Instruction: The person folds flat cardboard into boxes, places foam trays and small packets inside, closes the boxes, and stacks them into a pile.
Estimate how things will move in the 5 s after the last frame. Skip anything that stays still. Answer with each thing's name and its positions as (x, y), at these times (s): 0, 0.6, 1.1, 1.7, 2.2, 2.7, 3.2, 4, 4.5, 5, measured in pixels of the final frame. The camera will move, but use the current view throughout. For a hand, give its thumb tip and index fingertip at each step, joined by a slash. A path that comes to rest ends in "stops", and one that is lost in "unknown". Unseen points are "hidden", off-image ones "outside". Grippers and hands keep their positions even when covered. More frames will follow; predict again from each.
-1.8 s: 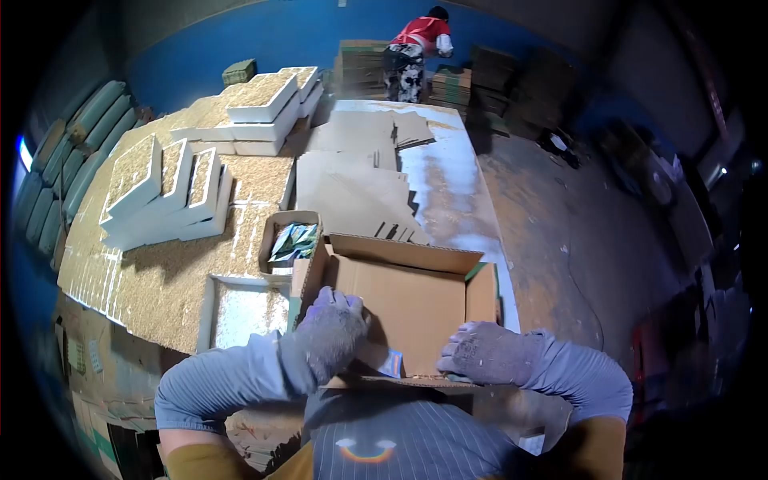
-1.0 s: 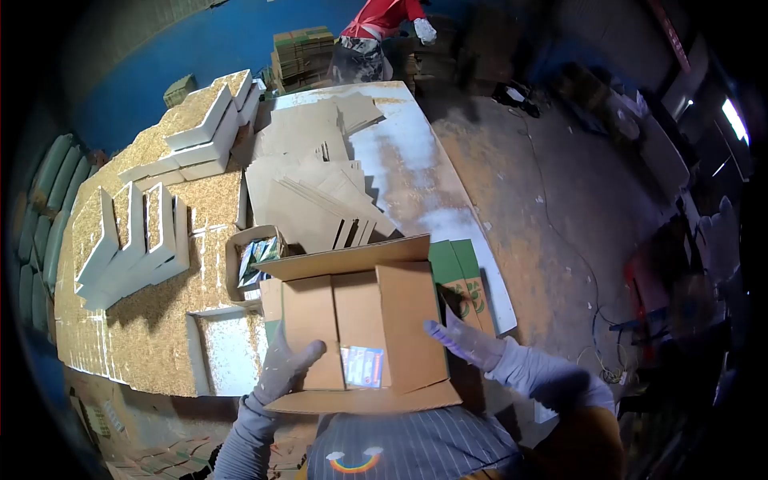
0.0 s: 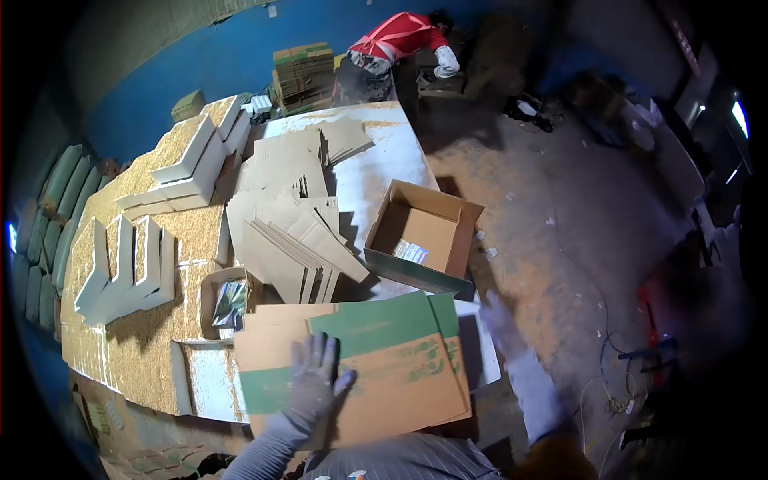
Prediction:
green and brown cardboard box: (352, 366) (318, 410) outside hidden outside outside (330, 393) (342, 385) (342, 388) (318, 395)
foam tray of eggs and husks: (192, 300) (192, 300) (192, 300) (192, 300) (192, 300) (192, 300) (192, 300) (189, 312) (180, 334) (193, 338)
left hand: (352, 370)/(329, 337) (332, 431)/(326, 397) (308, 436)/(300, 412) (217, 392)/(229, 361) (333, 379)/(343, 349) (302, 479)/(307, 437) (265, 368)/(256, 349) (181, 327)/(180, 346) (170, 360)/(175, 347) (201, 359)/(189, 361)
right hand: (477, 310)/(483, 294) (446, 365)/(457, 342) (479, 361)/(469, 333) (408, 416)/(409, 407) (370, 429)/(362, 416) (431, 390)/(439, 341) (431, 316)/(423, 313) (439, 325)/(429, 333) (452, 317)/(439, 317) (422, 332)/(410, 331)

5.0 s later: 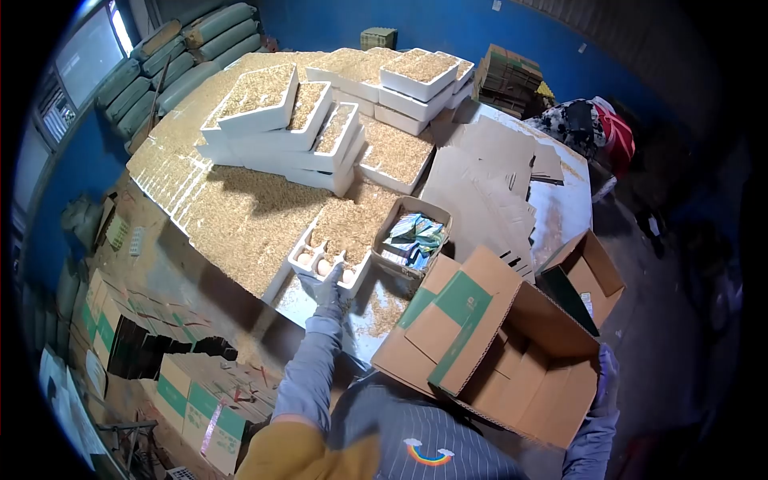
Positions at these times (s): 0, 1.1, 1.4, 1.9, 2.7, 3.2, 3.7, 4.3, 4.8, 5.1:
green and brown cardboard box: (518, 360) (519, 400) (509, 387) (531, 358) (526, 377) (531, 381) (522, 375) stops
foam tray of eggs and husks: (342, 240) (599, 330) (546, 375) (523, 365) stops
left hand: (335, 263)/(313, 256) (548, 351)/(566, 310) (513, 390)/(526, 330) (502, 385)/(525, 333) (395, 197)/(385, 186) (329, 272)/(328, 256) (337, 246)/(333, 230) (329, 316)/(325, 272) (372, 326)/(377, 304) (381, 271)/(379, 261)
right hand: (605, 345)/(591, 342) (624, 327)/(614, 313) (596, 325)/(586, 322) (607, 327)/(593, 338) (611, 333)/(593, 336) (611, 337)/(595, 337) (611, 340)/(595, 338) (611, 344)/(598, 337) (600, 340)/(591, 334) (602, 338)/(596, 333)

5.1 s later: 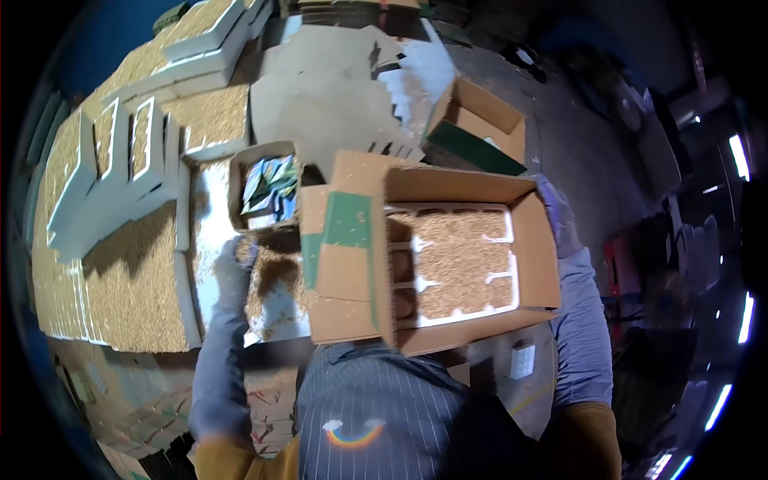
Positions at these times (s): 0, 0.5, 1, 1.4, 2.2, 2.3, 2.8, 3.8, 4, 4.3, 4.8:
green and brown cardboard box: (462, 258) (476, 252) (463, 247) (456, 248) (459, 258) (459, 258) (459, 258) (469, 256) (523, 240) (604, 188) (487, 112)
cardboard liner sheet: hidden hidden (349, 125) (349, 125) (373, 80) (403, 59) (470, 249) (433, 265) stops
small printed packet: hidden hidden hidden hidden hidden (253, 194) (417, 165) (427, 270) stops
left hand: (258, 245)/(250, 236) (436, 282)/(449, 225) (371, 271)/(351, 236) (360, 271)/(351, 244) (256, 187)/(247, 188) (255, 190)/(245, 191) (403, 202)/(419, 160) (397, 257)/(381, 245) (446, 172)/(436, 145) (402, 123)/(404, 109) (427, 108)/(423, 112)
right hand: (534, 183)/(523, 180) (544, 193)/(541, 165) (432, 266)/(413, 249) (445, 246)/(414, 227) (408, 71)/(412, 72) (459, 69)/(455, 64) (511, 307)/(492, 291) (522, 261)/(507, 227) (565, 253)/(549, 242) (615, 228)/(606, 219) (524, 139)/(509, 138)

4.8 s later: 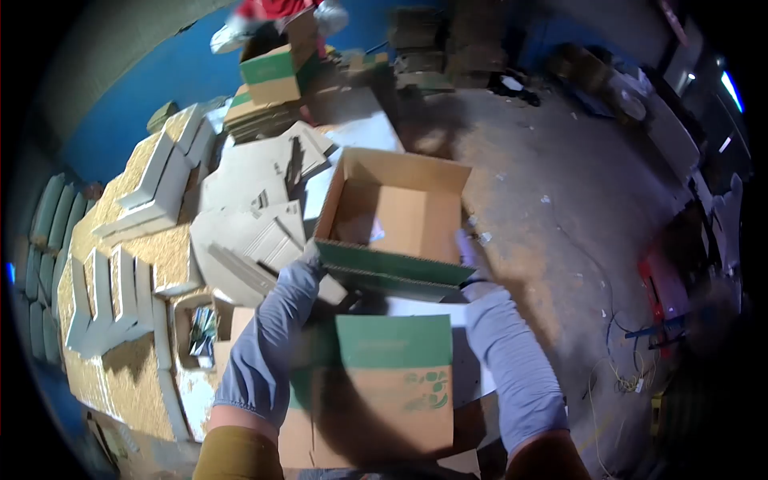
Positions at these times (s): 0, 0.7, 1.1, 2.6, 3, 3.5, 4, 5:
green and brown cardboard box: (360, 386) (319, 378) (267, 379) (179, 453) (184, 435) (167, 446) (230, 427) (241, 414)
stack of flattened boxes: (356, 396) (318, 386) (269, 390) (185, 427) stops
foam tray of eggs and husks: (78, 300) (78, 300) (78, 300) (78, 300) (78, 300) (78, 300) (82, 290) (117, 330)
small carton of packets: (198, 334) (207, 334) (157, 381) stops
left hand: (332, 228)/(338, 228) (208, 374)/(202, 364) (162, 411)/(156, 401) (171, 458)/(140, 428) (160, 376)/(117, 350) (125, 395)/(135, 383) (89, 303)/(100, 329) (78, 362)/(95, 353)
right hand: (461, 233)/(451, 228) (422, 343)/(414, 337) (364, 337)/(365, 332) (219, 465)/(229, 465) outside/(261, 462) (168, 456)/(156, 385) (252, 379)/(259, 377) (234, 332)/(239, 330)

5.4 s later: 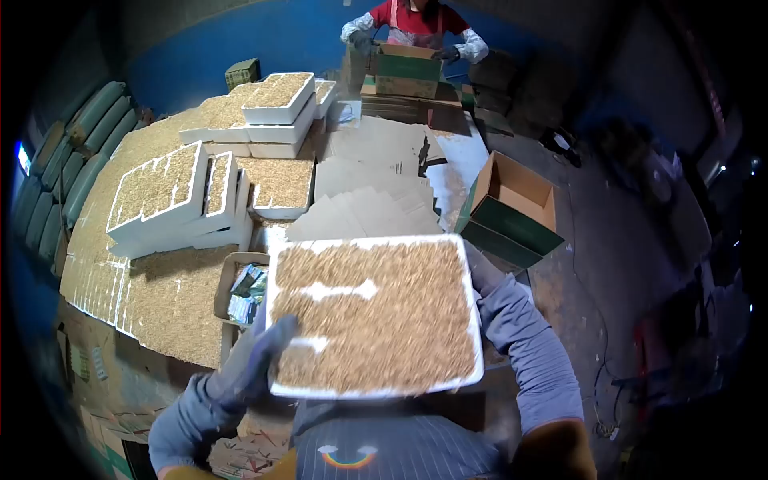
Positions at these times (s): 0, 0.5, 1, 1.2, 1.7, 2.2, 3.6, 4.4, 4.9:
green and brown cardboard box: (402, 360) (376, 332) (376, 332) (376, 332) (376, 332) (376, 332) (630, 268) (521, 191) (521, 191)
green and brown cardboard box: (290, 349) (290, 349) (290, 349) (290, 349) (290, 349) (290, 349) (290, 349) (378, 319) (388, 323)
foam tray of eggs and husks: (374, 316) (372, 330) (374, 347) (374, 347) (374, 347) hidden hidden hidden hidden
cardboard liner sheet: hidden (404, 214) (389, 216) (402, 202) (360, 303) (378, 330) (629, 281) (629, 281) hidden
small printed packet: hidden hidden hidden hidden (219, 282) (305, 315) (521, 184) stops
left hand: (293, 318)/(304, 291) (322, 315)/(301, 293) (300, 331)/(268, 289) (230, 287)/(230, 279) (239, 282)/(231, 283) (308, 329)/(307, 313) (468, 180)/(452, 188) (436, 280)/(428, 249) (361, 373)/(374, 329)
right hand: (434, 239)/(419, 244) (430, 233)/(423, 246) (412, 219)/(413, 219) (422, 196)/(428, 193) (394, 366)/(387, 359) (407, 351)/(395, 336) (641, 301)/(628, 291) (521, 304)/(516, 298) (518, 280)/(510, 271)

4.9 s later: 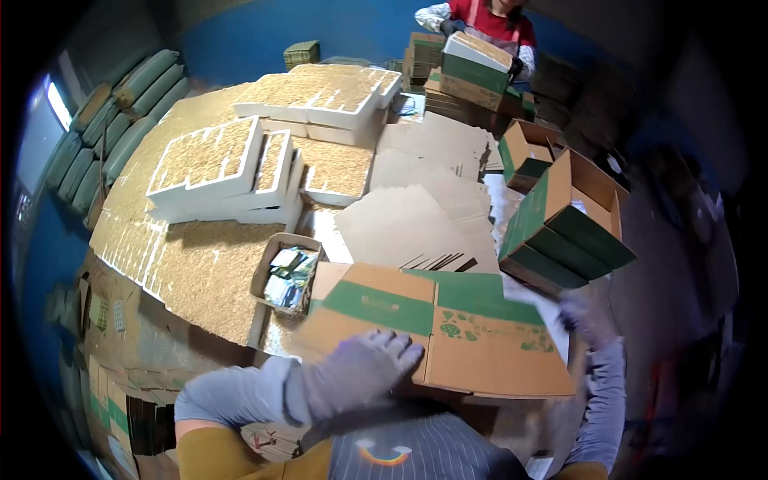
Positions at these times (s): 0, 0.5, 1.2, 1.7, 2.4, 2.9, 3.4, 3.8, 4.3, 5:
green and brown cardboard box: (432, 330) (396, 323) (447, 311) (438, 322) (400, 334) (411, 332) (437, 349) (433, 343) (418, 327) (418, 327)
foam tray of eggs and husks: (228, 298) (228, 298) (228, 298) (228, 298) (231, 309) (200, 331) (450, 260) (418, 330) stops
cardboard liner sheet: hidden hidden hidden hidden hidden hidden hidden (443, 229) (446, 219) (436, 267)
left hand: (399, 379)/(421, 337) (344, 280)/(351, 267) (408, 257)/(417, 204) (340, 282)/(352, 272) (216, 318)/(204, 329) (169, 361)/(178, 349) (375, 262)/(364, 237) (363, 336)/(366, 301) (345, 320)/(322, 282) (287, 259)/(279, 263)
right hand: (564, 306)/(557, 295) (512, 344)/(519, 325) (538, 363)/(523, 322) (558, 271)/(533, 237) (504, 270)/(490, 272) (512, 266)/(497, 276) (506, 234)/(492, 230) (493, 264)/(483, 275) (454, 228)/(452, 236) (501, 331)/(497, 317)

